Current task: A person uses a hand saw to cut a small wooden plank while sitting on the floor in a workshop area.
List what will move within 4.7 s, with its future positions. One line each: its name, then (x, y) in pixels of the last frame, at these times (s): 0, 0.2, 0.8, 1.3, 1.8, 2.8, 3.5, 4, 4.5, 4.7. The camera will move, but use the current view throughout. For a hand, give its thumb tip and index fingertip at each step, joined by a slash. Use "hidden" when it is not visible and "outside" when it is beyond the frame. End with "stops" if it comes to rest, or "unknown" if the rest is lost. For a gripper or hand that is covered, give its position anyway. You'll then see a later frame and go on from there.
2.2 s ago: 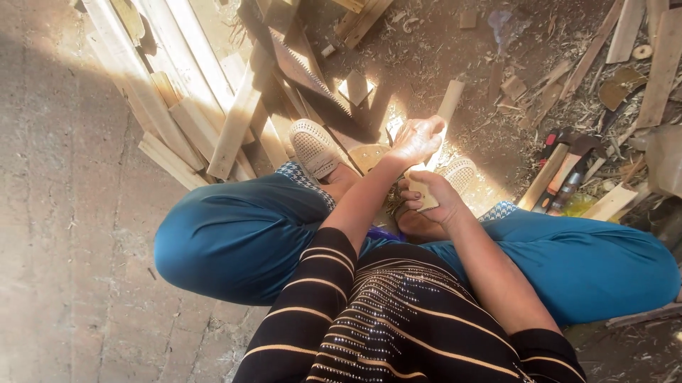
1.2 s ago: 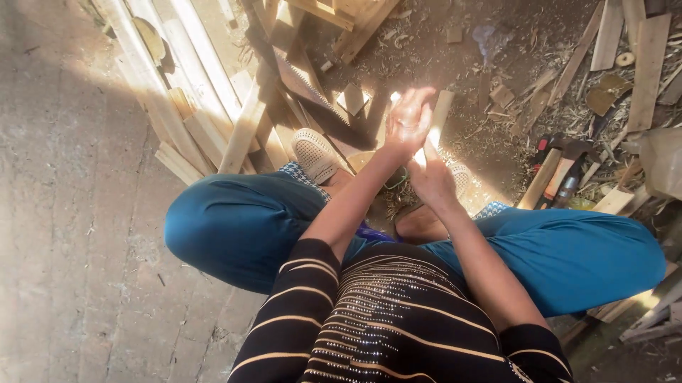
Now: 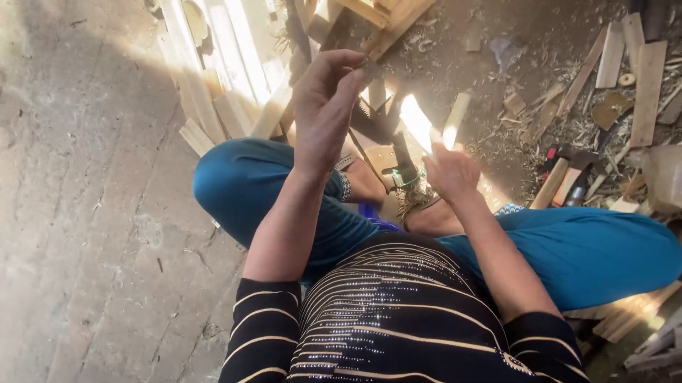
short notched wooden plank: (424, 132) (423, 126) (424, 158) (455, 116) (480, 95) (411, 128) (429, 155) (420, 129) (414, 137) (412, 147)
left hand: (359, 72)/(361, 55) (348, 66)/(351, 45) (351, 70)/(356, 54) (346, 67)/(349, 48) (347, 68)/(352, 48) (400, 56)/(390, 53) (437, 111)/(423, 124) (415, 80)/(399, 89) (407, 138)/(407, 145) (410, 133)/(410, 148)
right hand: (429, 156)/(434, 129) (445, 154)/(440, 126) (424, 163)/(419, 169) (453, 144)/(438, 144) (460, 132)/(441, 144) (418, 142)/(408, 161) (429, 166)/(423, 174) (416, 160)/(432, 133) (417, 140)/(410, 147) (415, 145)/(407, 157)

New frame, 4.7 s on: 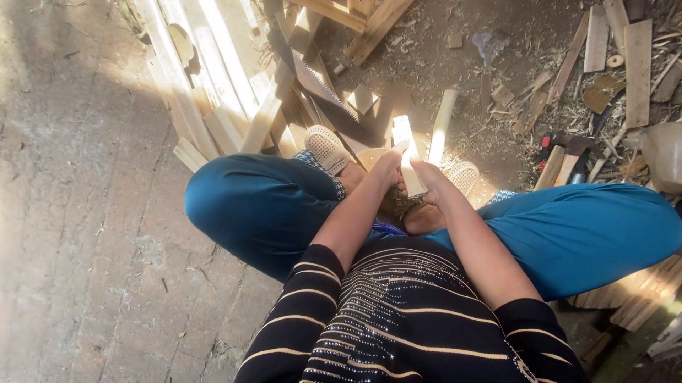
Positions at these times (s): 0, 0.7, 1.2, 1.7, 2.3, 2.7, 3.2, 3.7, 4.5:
short notched wooden plank: (409, 155) (409, 137) (419, 106) (417, 102) (445, 100) (454, 91) (418, 124) (421, 104) (428, 103)
left hand: (406, 142)/(408, 156) (413, 127)/(400, 143) (436, 108)/(408, 102) (402, 108)/(390, 84) (319, 123)/(305, 91) (340, 127)/(326, 85) (363, 141)/(358, 105) (358, 146)/(350, 113) (223, 182)/(214, 172)
right hand: (412, 154)/(405, 166) (416, 155)/(420, 168) (417, 131)/(414, 148) (438, 120)/(436, 137) (457, 112)/(454, 119) (454, 117)/(453, 113) (430, 117)/(428, 121) (422, 111)/(425, 109) (368, 154)/(378, 133)

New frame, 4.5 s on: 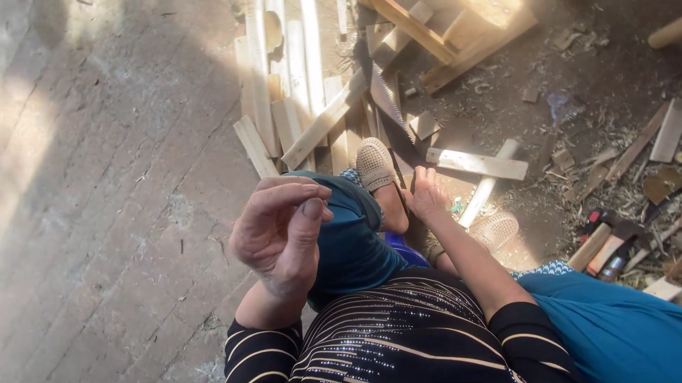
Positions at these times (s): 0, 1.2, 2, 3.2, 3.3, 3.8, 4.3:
short notched wooden plank: (476, 164) (476, 164) (490, 166) (321, 85) (327, 86) (320, 93) (327, 84)
hand saw with wooden handle: (392, 115) (413, 131) (589, 219) (611, 56) (465, 91) (337, 94) (346, 76)
left hand: (314, 203)/(310, 192) (294, 190)/(280, 169) (461, 175)/(475, 149) (325, 103)/(321, 84) (326, 105)/(323, 85) (332, 101)/(326, 77) (337, 96)/(335, 68)
right hand: (404, 191)/(419, 175) (445, 197)/(458, 161) (578, 275)/(588, 247) (596, 196)/(620, 121) (504, 177)/(520, 122) (382, 146)/(383, 126) (390, 157)/(395, 132)

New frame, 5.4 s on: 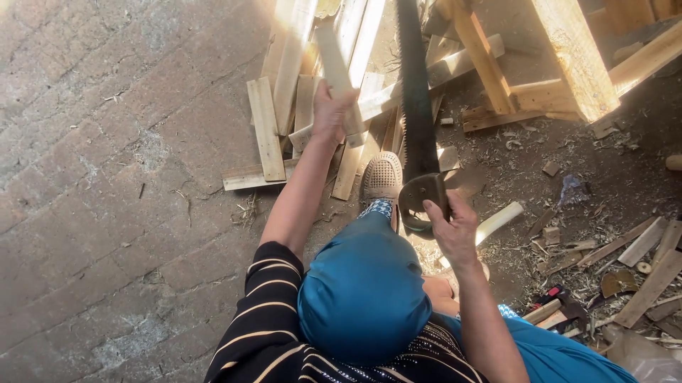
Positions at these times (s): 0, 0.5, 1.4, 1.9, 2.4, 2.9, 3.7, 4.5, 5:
short notched wooden plank: (339, 85) (350, 114) (356, 105) (356, 105) (358, 104) (355, 107) (348, 97) (371, 93) (360, 110)
hand saw with wooden handle: (416, 112) (415, 124) (416, 121) (410, 109) (410, 112) (407, 115) (406, 118) (404, 94) (409, 116)
left hand: (358, 90)/(340, 78) (369, 116)/(354, 123) (373, 101)/(372, 94) (386, 106)/(376, 86) (366, 110)/(369, 91) (366, 111)/(370, 92) (380, 94)/(368, 90) (383, 98)/(378, 87) (379, 112)/(373, 92)
right hand: (425, 204)/(429, 199) (422, 218)/(425, 209) (420, 201)/(434, 175) (418, 191)/(428, 163) (420, 196)/(428, 166) (415, 196)/(419, 165) (421, 206)/(430, 182) (413, 176)/(420, 147) (426, 207)/(435, 179)

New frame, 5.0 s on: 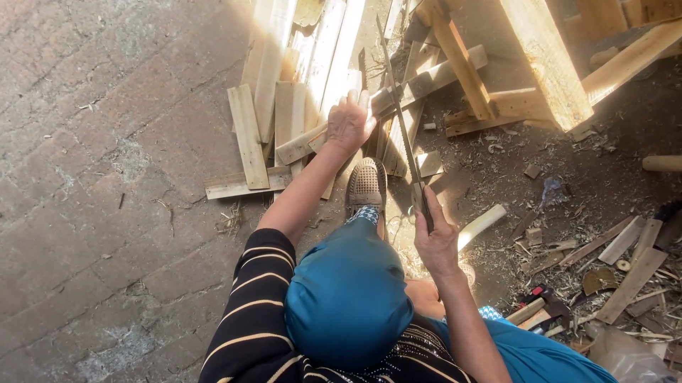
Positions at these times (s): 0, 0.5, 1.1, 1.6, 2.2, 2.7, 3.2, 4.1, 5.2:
short notched wooden plank: (352, 115) (351, 118) (347, 107) (349, 106) (351, 107) (351, 110) (348, 117) (418, 182) (513, 224)
hand saw with wooden handle: (401, 122) (404, 145) (403, 129) (398, 127) (400, 132) (395, 107) (399, 109) (417, 139) (417, 139)
left hand: (370, 116)/(364, 97) (374, 123)/(368, 101) (365, 111)/(358, 94) (359, 104)/(355, 91) (358, 107)/(359, 98) (358, 111)/(359, 102) (362, 115)/(365, 93) (420, 159)/(429, 172) (398, 203)/(400, 196)
right hand: (418, 213)/(427, 185) (421, 229)/(429, 204) (416, 210)/(422, 189) (411, 215)/(422, 189) (414, 213)/(420, 190) (403, 181)/(410, 161) (414, 189)/(422, 168) (387, 217)/(416, 201) (501, 258)/(524, 247)

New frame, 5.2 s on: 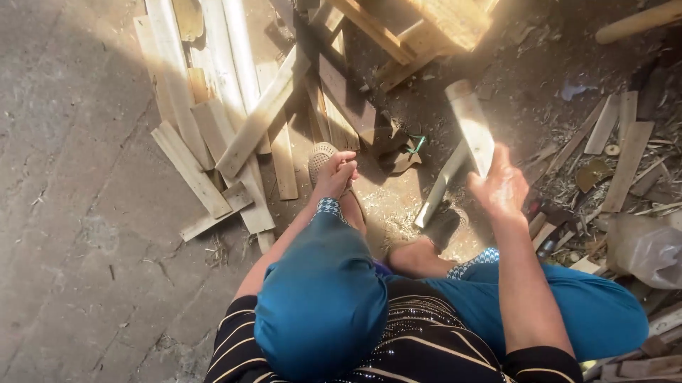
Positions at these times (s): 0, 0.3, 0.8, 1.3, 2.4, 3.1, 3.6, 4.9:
short notched wooden plank: (474, 132) (459, 146) (472, 159) (480, 143) (550, 81) (452, 141) (437, 145) (379, 162)
left hand: (354, 160)/(354, 153) (354, 159)/(355, 153) (355, 161)/(354, 151) (353, 163)/(355, 152) (347, 164)/(351, 154) (348, 159)/(349, 149) (363, 142)/(363, 132) (339, 114)/(353, 120)
right hand: (475, 171)/(493, 150) (463, 181)/(476, 168) (478, 168)/(482, 177) (488, 151)/(509, 169) (515, 146)/(529, 113) (449, 169)/(454, 142) (444, 185)/(460, 153) (381, 210)/(394, 193)

